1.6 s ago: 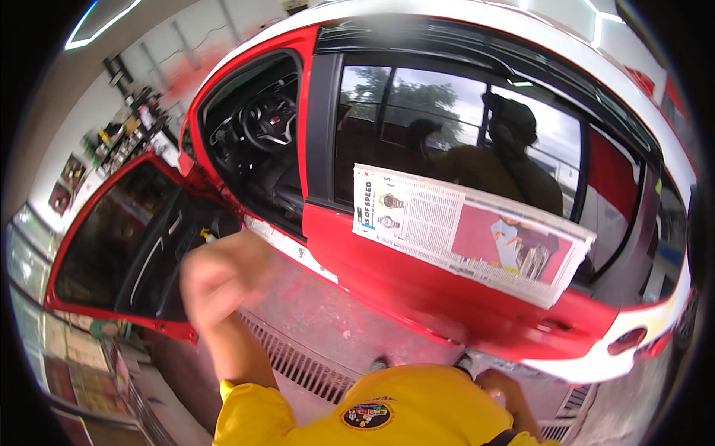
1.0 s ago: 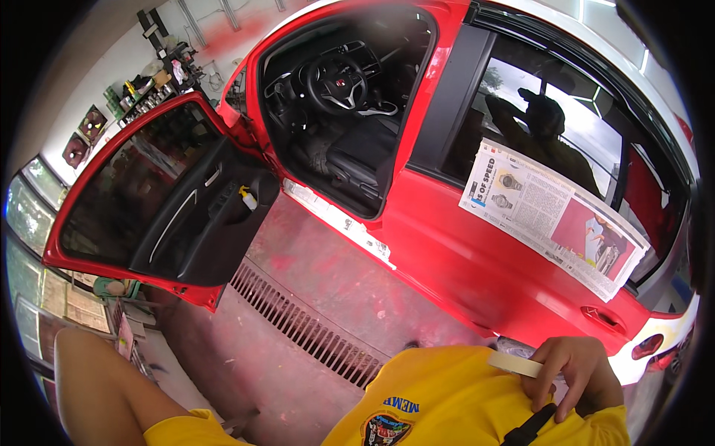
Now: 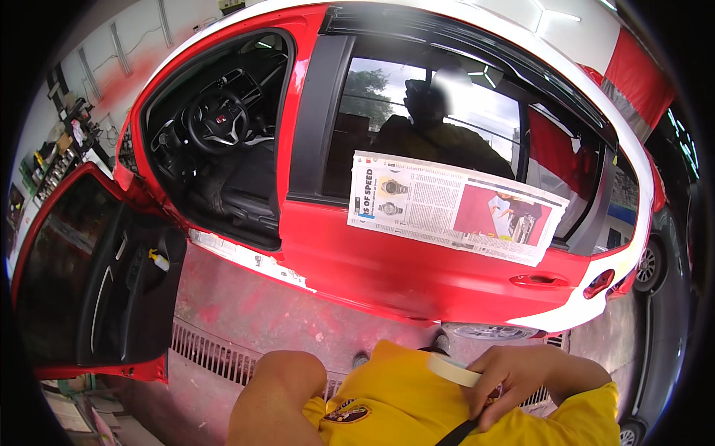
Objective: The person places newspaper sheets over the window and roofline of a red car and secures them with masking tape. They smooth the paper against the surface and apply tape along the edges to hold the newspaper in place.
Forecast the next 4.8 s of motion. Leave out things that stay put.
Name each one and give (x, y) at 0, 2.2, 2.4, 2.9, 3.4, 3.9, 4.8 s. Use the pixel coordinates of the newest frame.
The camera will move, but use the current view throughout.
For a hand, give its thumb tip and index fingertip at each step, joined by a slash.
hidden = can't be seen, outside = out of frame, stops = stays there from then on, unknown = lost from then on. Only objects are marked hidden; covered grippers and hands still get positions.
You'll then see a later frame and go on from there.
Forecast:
masking tape roll: (455, 372) (551, 112) (551, 122) (547, 228) (579, 246) (500, 212) (515, 206)
newspaper strip with car photos: (456, 207) (470, 145) (470, 148) (479, 144) (479, 144) (479, 144) (473, 147)
left hand: outside (439, 192)/(439, 174) (465, 219)/(471, 187) (471, 214)/(464, 179) (483, 224)/(482, 185) (355, 178)/(364, 163) (365, 168)/(363, 165)
right hand: (484, 423)/(477, 415) (509, 132)/(515, 128) (508, 135)/(513, 129) (507, 216)/(518, 192) (537, 230)/(552, 209) (449, 205)/(457, 180) (465, 202)/(475, 172)

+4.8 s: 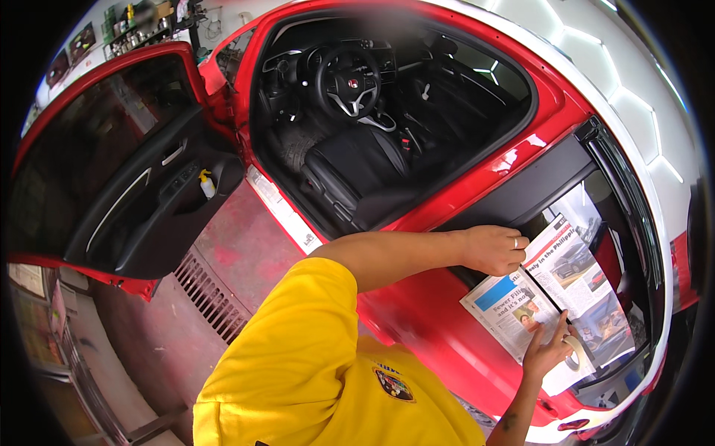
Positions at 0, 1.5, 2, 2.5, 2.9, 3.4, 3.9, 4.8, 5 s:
masking tape roll: (577, 355) (579, 369) (299, 161) (442, 146) (330, 47) (300, 0) stops
newspaper strip with car photos: (581, 293) (571, 344) (292, 187) (297, 134) (277, 60) (289, 30) (291, 37) stops
left hand: (505, 264)/(505, 259) (436, 398)/(455, 380) (270, 232)/(257, 187) (242, 115)/(240, 113) (271, 61)/(266, 58) (264, 41)/(261, 44) (271, 32)/(265, 39) stops
right hand: (546, 327)/(569, 312) (526, 362)/(531, 357) (281, 129)/(266, 121) (428, 124)/(433, 110) (291, 67)/(298, 55) (287, 21)/(290, 19) (280, 22)/(289, 13) stops

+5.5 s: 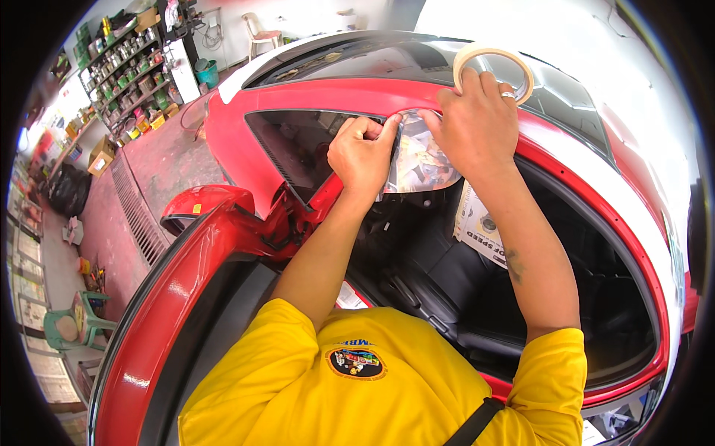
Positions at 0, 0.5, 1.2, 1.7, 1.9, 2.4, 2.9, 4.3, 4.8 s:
masking tape roll: (493, 76) (493, 76) (496, 77) (500, 81) (500, 80) (495, 80) (532, 106) (573, 159) (607, 221)
newspaper strip with car photos: (451, 166) (451, 167) (451, 164) (448, 158) (450, 155) (448, 159) (451, 168) (463, 162) (475, 168)
left hand: (395, 121)/(377, 138) (392, 119)/(360, 139) (366, 135)/(356, 133) (340, 140)/(318, 139) (381, 159)/(367, 134) (392, 135)/(375, 103) (400, 113)/(395, 85) (423, 114)/(419, 93) (442, 117)/(441, 91)
right hand: (432, 114)/(449, 105) (432, 114)/(450, 106) (434, 116)/(452, 106) (437, 117)/(456, 108) (438, 118)/(456, 108) (435, 118)/(454, 108) (461, 129)/(481, 128) (474, 174)/(507, 159) (536, 213)/(549, 212)

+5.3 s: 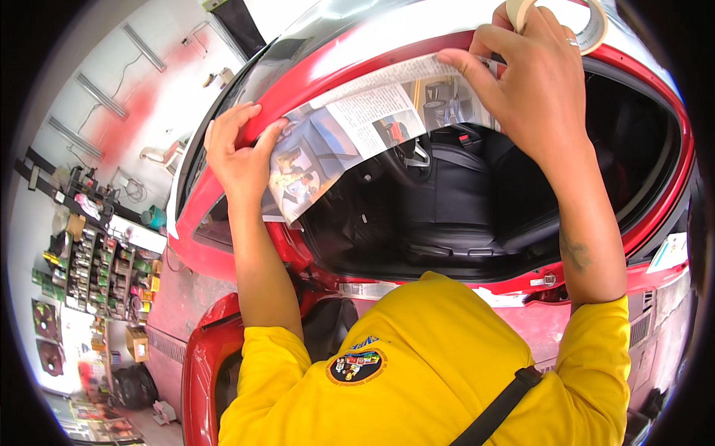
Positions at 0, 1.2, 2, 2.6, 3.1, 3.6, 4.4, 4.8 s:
masking tape roll: (557, 19) (554, 28) (575, 53) (567, 53) (587, 90) (590, 113) (568, 49) (561, 47)
newspaper strip with car photos: (352, 128) (357, 128) (370, 124) (366, 123) (347, 128) (359, 136) (360, 130) (362, 124)
left hand: (283, 122)/(257, 109) (324, 91)/(296, 67) (363, 66)/(348, 28) (365, 68)/(348, 28) (295, 130)/(265, 95) (314, 102)/(283, 67) (347, 82)/(326, 42) (374, 62)/(365, 15)
right hand: (450, 61)/(490, 40) (440, 50)/(471, 47) (472, 50)/(492, 44) (469, 45)/(490, 38) (481, 86)/(502, 79) (474, 117)/(500, 114) (472, 43)/(491, 39) (468, 44)/(485, 35)

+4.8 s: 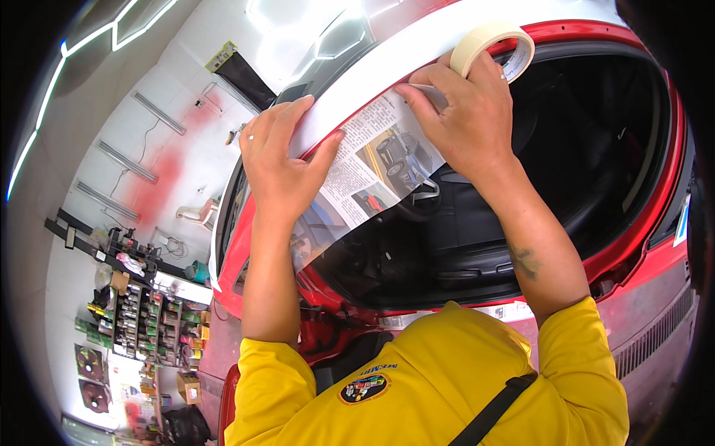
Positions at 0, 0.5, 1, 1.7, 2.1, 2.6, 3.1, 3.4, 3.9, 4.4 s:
masking tape roll: (492, 54) (503, 69) (501, 70) (576, 75) (571, 104) (432, 197) (340, 189) (328, 198) (327, 206) (382, 273)
newspaper strip with car photos: (337, 192) (342, 191) (341, 197) (352, 202) (338, 192) (338, 192) (341, 175) (348, 173) (348, 173) (356, 176)
left hand: (334, 136)/(310, 100) (355, 112)/(341, 71) (364, 104)/(352, 61) (415, 71)/(404, 24) (311, 166)/(266, 136) (290, 245)/(263, 248) (311, 236)/(306, 235) (306, 235)/(310, 238) (315, 235)/(311, 242) (312, 237)/(306, 242)
right hand: (403, 93)/(415, 78) (406, 91)/(428, 74) (420, 77)/(434, 74) (501, 45)/(525, 45) (508, 81)/(531, 60) (382, 239)/(358, 234) (331, 242)/(300, 225) (315, 235)/(289, 222) (311, 226)/(286, 217) (379, 290)/(364, 264)

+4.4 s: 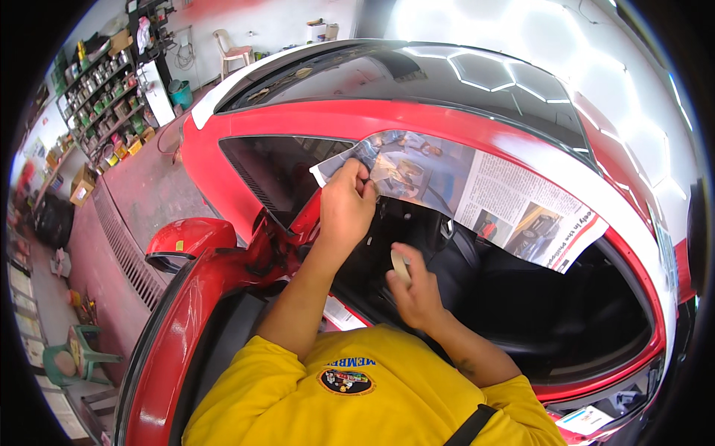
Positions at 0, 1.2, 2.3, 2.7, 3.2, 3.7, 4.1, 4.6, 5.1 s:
masking tape roll: (401, 269) (405, 256) (416, 297) (414, 302) (419, 300) (471, 311) (408, 108) (396, 110) (398, 97)
short piece of masking tape: hidden hidden hidden hidden hidden (379, 258) (339, 175) (364, 164) (375, 162)
left hand: (370, 180)/(362, 179) (383, 229)/(386, 208) (408, 316)/(403, 291) (397, 304)/(402, 290) (393, 307)/(389, 304) (359, 267)/(354, 257) (335, 186)/(330, 181) (356, 174)/(354, 176) (371, 167)/(366, 173)
right hand: (385, 279)/(393, 247) (395, 280)/(398, 260) (402, 317)/(406, 302) (399, 325)/(404, 307) (410, 314)/(419, 286) (470, 304)/(472, 294) (401, 160)/(393, 153) (383, 149)/(381, 142) (388, 149)/(384, 138)

